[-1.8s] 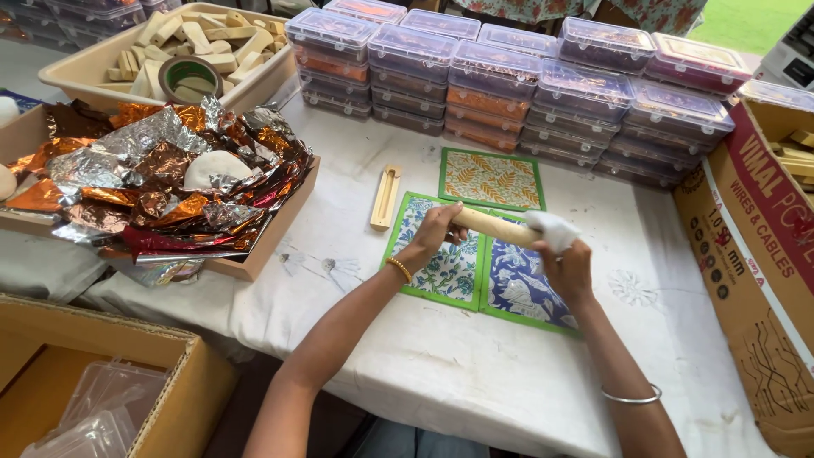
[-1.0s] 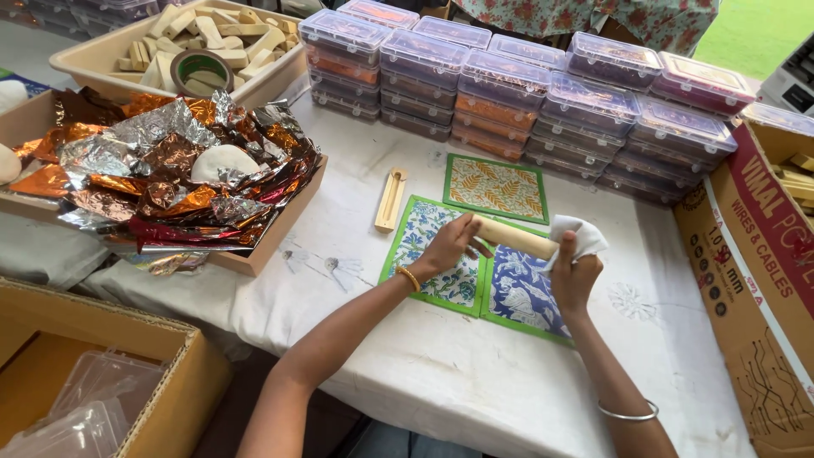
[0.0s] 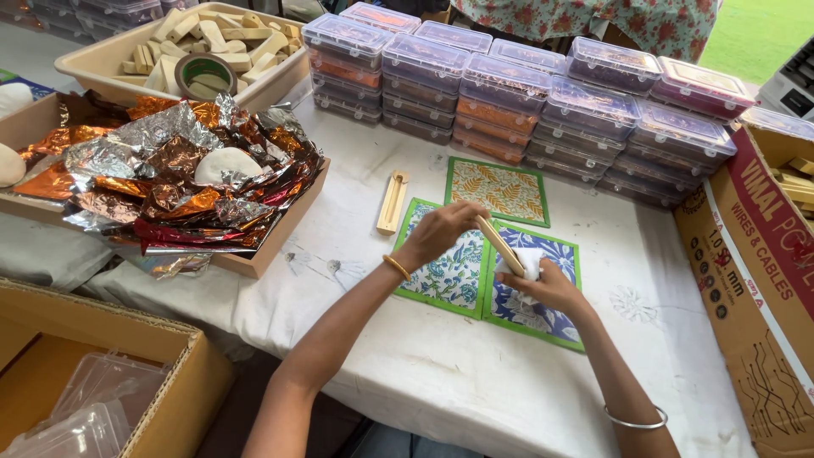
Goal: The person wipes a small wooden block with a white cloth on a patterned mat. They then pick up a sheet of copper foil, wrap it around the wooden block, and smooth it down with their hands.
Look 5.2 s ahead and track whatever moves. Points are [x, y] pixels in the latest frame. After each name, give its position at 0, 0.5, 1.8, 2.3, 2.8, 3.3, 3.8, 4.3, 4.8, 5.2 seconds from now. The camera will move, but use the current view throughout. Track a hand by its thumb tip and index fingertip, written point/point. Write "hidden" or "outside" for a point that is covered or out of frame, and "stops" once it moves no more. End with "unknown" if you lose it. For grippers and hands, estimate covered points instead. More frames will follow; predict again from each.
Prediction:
grooved wooden block half: [501, 246] [570, 247] [513, 260] [511, 257] [506, 255] [509, 262] [501, 259] [511, 236] [516, 254] [539, 248]
white cloth: [528, 265] [567, 243] [562, 254] [564, 245] [553, 249] [556, 258] [538, 268] [581, 256] [623, 264] [623, 264]
left hand: [483, 226]/[488, 216] [518, 266]/[504, 213] [493, 244]/[481, 262] [501, 262]/[479, 255] [500, 265]/[476, 243] [499, 254]/[478, 275] [499, 272]/[472, 246] [486, 231]/[483, 222] [489, 242]/[492, 236] [423, 211]/[416, 177]
right hand: [499, 282]/[512, 279] [555, 239]/[550, 238] [547, 255]/[550, 244] [557, 241]/[546, 255] [546, 244]/[535, 257] [548, 255]/[545, 252] [553, 241]/[533, 266] [598, 235]/[576, 267] [536, 245]/[528, 237] [522, 265]/[548, 261]

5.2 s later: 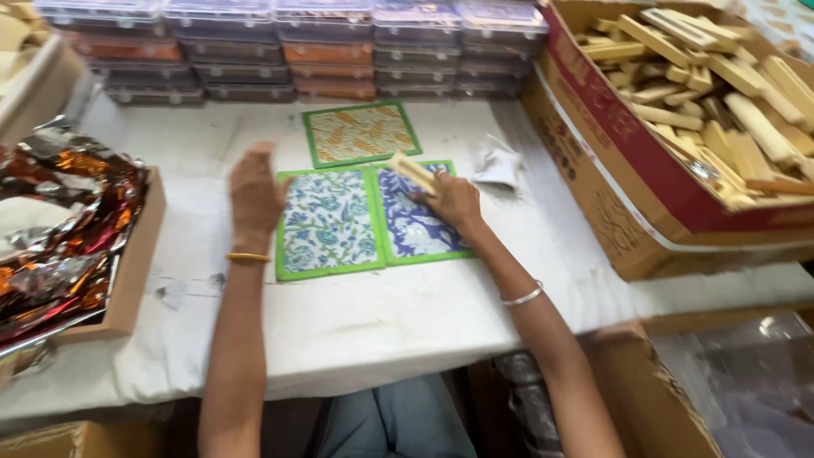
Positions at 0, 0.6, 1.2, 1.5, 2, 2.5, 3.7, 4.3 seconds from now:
grooved wooden block half: [418, 177] [431, 163] [434, 144] [381, 193] [417, 153] [368, 202] [395, 188] [395, 188]
grooved wooden block half: [256, 180] [261, 171] [364, 203] [357, 205] [373, 210] [359, 213] [390, 201] [390, 201]
left hand: [293, 181]/[267, 148] [252, 182]/[246, 172] [350, 212]/[340, 189] [352, 219]/[347, 192] [358, 218]/[355, 191] [357, 218]/[352, 186] outside outside
right hand: [410, 199]/[432, 185] [433, 169]/[437, 184] [441, 160]/[434, 147] [399, 192]/[396, 181] [426, 161]/[425, 161] [385, 207]/[383, 188] [256, 187]/[256, 176] [75, 218]/[55, 199]

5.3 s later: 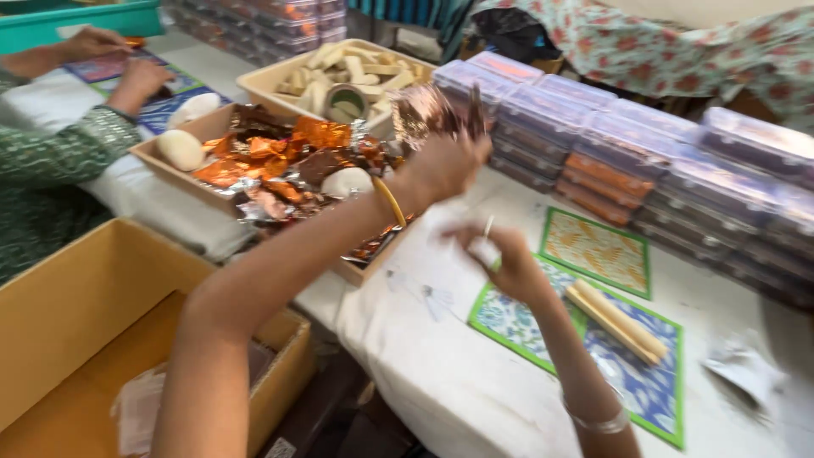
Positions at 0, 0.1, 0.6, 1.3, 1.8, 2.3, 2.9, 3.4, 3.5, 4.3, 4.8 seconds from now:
copper and silver foil sheet: [439, 117] [472, 143] [574, 266] [576, 272] [552, 255] [603, 266] [595, 257] [586, 222] [573, 224] [597, 269] [555, 312]
left hand: [469, 163]/[480, 148] [496, 192]/[504, 183] [599, 317]/[596, 313] [587, 319]/[592, 316] [568, 304]/[579, 290] [562, 248]/[560, 245] [557, 243]/[565, 239] [567, 253]/[563, 251] [561, 244]/[559, 242] [543, 250]/[541, 262] [538, 266]/[536, 243]
right hand: [459, 251]/[448, 236] [467, 324]/[445, 310] unknown

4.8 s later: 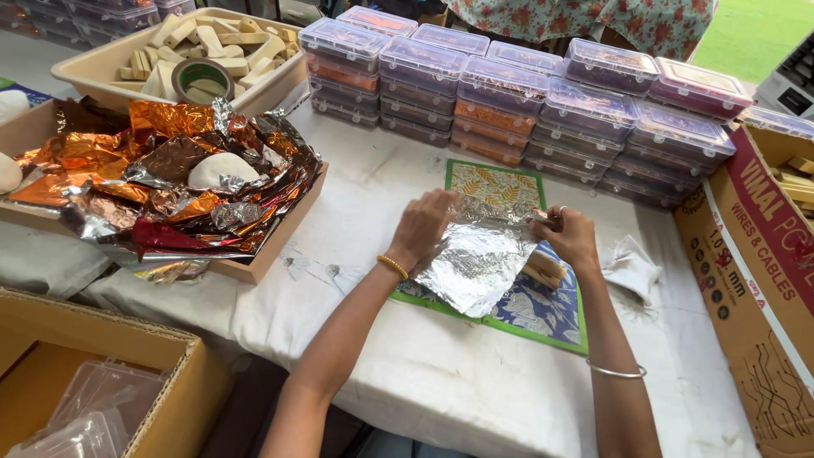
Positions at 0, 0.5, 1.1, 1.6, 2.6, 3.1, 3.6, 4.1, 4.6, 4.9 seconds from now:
grooved wooden block half: [544, 263] [544, 263] [518, 261] [518, 261] [532, 220] [511, 230] [510, 237] stops
grooved wooden block half: [539, 276] [539, 276] [514, 270] [513, 267] [534, 226] [510, 233] [509, 240] [512, 230] stops
copper and silver foil sheet: [477, 257] [449, 226] [435, 235] [437, 237] [485, 269] [491, 275] [493, 292] [485, 270] stops
left hand: [456, 218]/[449, 195] [451, 242]/[450, 213] [461, 242]/[427, 203] [463, 242]/[430, 201] [544, 341]/[526, 282] [557, 341]/[536, 284] [484, 241]/[479, 219] [484, 239]/[470, 208] [485, 249]/[477, 216] [485, 243]/[475, 218]
right hand: [531, 224]/[542, 220] [535, 254]/[540, 238] [538, 285]/[534, 261] [530, 286]/[530, 256] [535, 254]/[536, 223] [515, 258]/[519, 232] [530, 243]/[544, 226] [526, 255]/[532, 238] [529, 261]/[526, 229] [524, 261]/[529, 235]

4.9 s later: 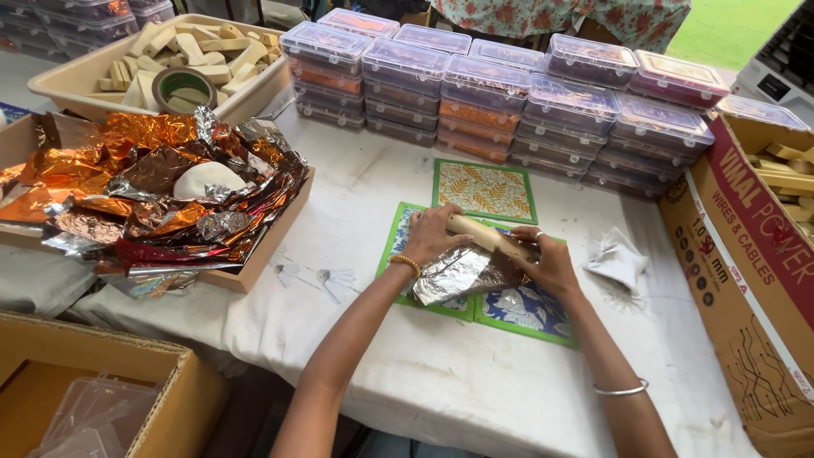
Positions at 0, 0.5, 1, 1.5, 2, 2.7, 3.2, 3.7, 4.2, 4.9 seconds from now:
copper and silver foil sheet: [468, 270] [480, 258] [480, 259] [479, 271] [484, 258] [487, 256] [482, 263] [477, 268] [495, 280] [496, 265]
left hand: [472, 241]/[461, 217] [470, 241]/[462, 213] [475, 240]/[464, 219] [477, 243]/[471, 220] [473, 243]/[473, 221] [480, 243]/[474, 225] [480, 249]/[475, 226] [484, 243]/[474, 228] [484, 250]/[479, 233] [482, 256]/[481, 233]
right hand: [510, 257]/[514, 231] [511, 251]/[516, 233] [514, 247]/[517, 239] [508, 254]/[515, 233] [515, 247]/[516, 236] [512, 258]/[518, 240] [509, 257]/[518, 240] [491, 272]/[498, 256] [501, 275]/[516, 276] [519, 261]/[528, 244]

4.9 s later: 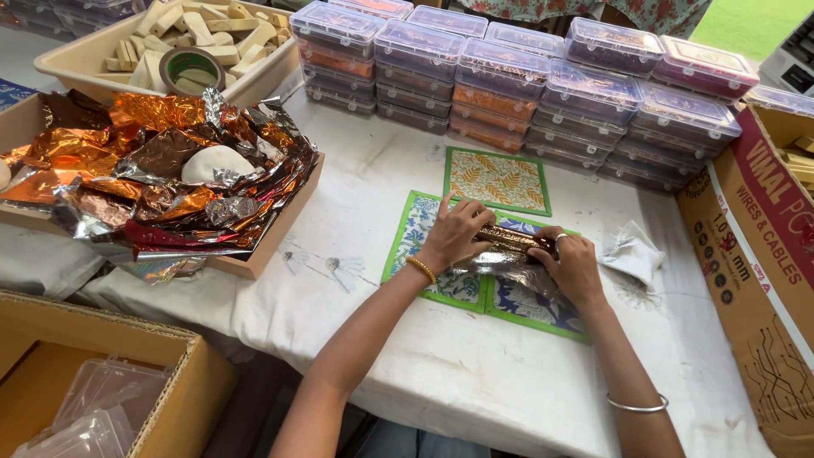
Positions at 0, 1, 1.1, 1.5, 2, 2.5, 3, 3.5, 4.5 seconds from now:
copper and silver foil sheet: [506, 254] [506, 257] [505, 256] [508, 254] [508, 250] [511, 248] [511, 247] [515, 247] [597, 222]
left hand: [492, 245]/[492, 222] [494, 243]/[495, 219] [491, 242]/[496, 211] [495, 246]/[497, 213] [493, 246]/[490, 225] [494, 251]/[487, 231] [492, 255]/[489, 234] [489, 245]/[494, 222] [493, 253]/[487, 205]
right hand: [530, 251]/[540, 234] [522, 256]/[537, 238] [521, 255]/[537, 238] [527, 250]/[536, 230] [525, 252]/[531, 234] [522, 260]/[531, 239] [524, 252]/[532, 239] [531, 261]/[531, 243] [589, 244]/[610, 238]

